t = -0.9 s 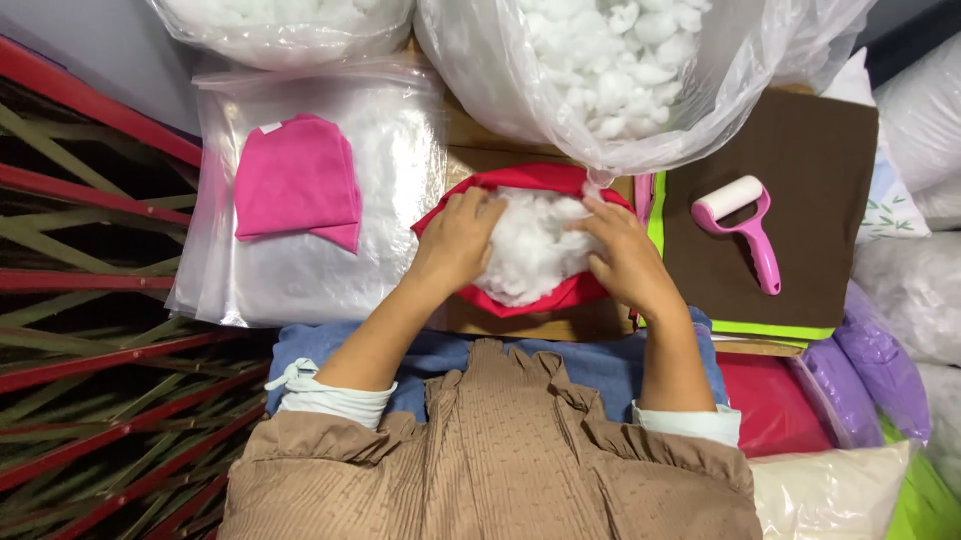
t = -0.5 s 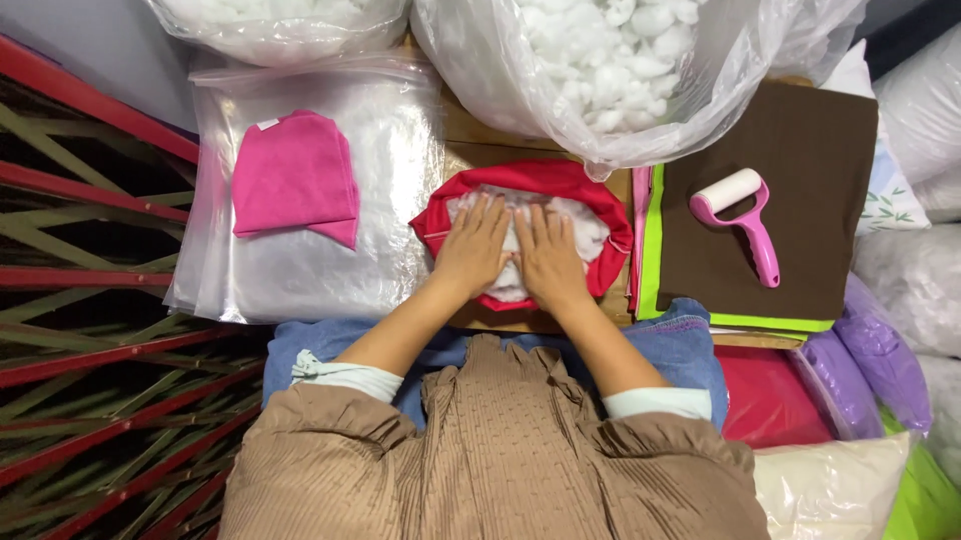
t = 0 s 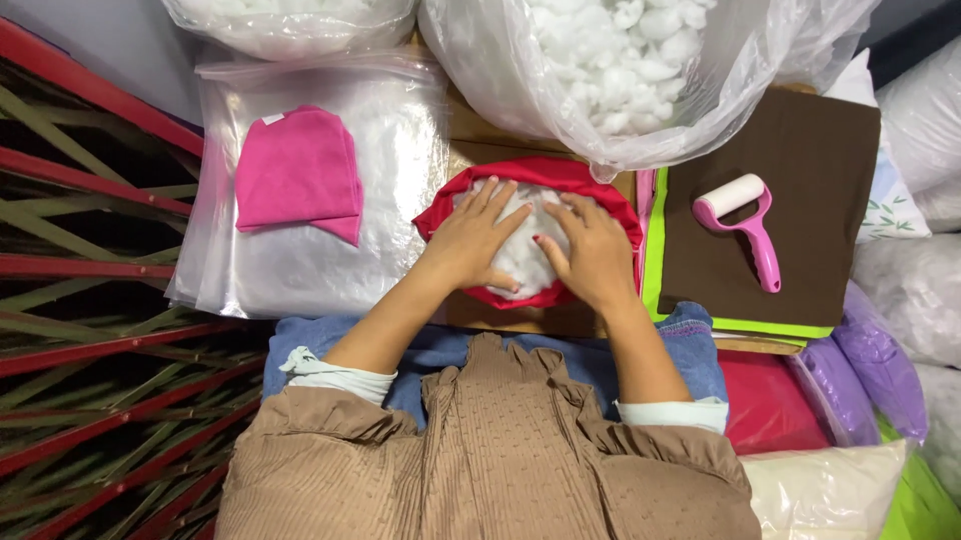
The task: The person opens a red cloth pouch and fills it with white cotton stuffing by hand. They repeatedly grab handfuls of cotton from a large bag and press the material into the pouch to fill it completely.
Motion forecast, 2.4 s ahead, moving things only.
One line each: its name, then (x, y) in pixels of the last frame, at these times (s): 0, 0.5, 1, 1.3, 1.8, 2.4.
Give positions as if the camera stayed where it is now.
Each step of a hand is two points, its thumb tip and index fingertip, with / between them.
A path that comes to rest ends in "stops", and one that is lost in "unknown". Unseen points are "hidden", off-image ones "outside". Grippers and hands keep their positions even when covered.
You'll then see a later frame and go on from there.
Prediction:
left hand: (512, 290)/(528, 206) (502, 290)/(518, 214) (496, 260)/(510, 197) (458, 255)/(508, 197) (521, 291)/(529, 224) (458, 208)/(450, 219)
right hand: (537, 237)/(546, 206) (529, 284)/(527, 212) (512, 263)/(519, 208) (584, 254)/(556, 219) (572, 273)/(570, 243) (622, 239)/(632, 242)

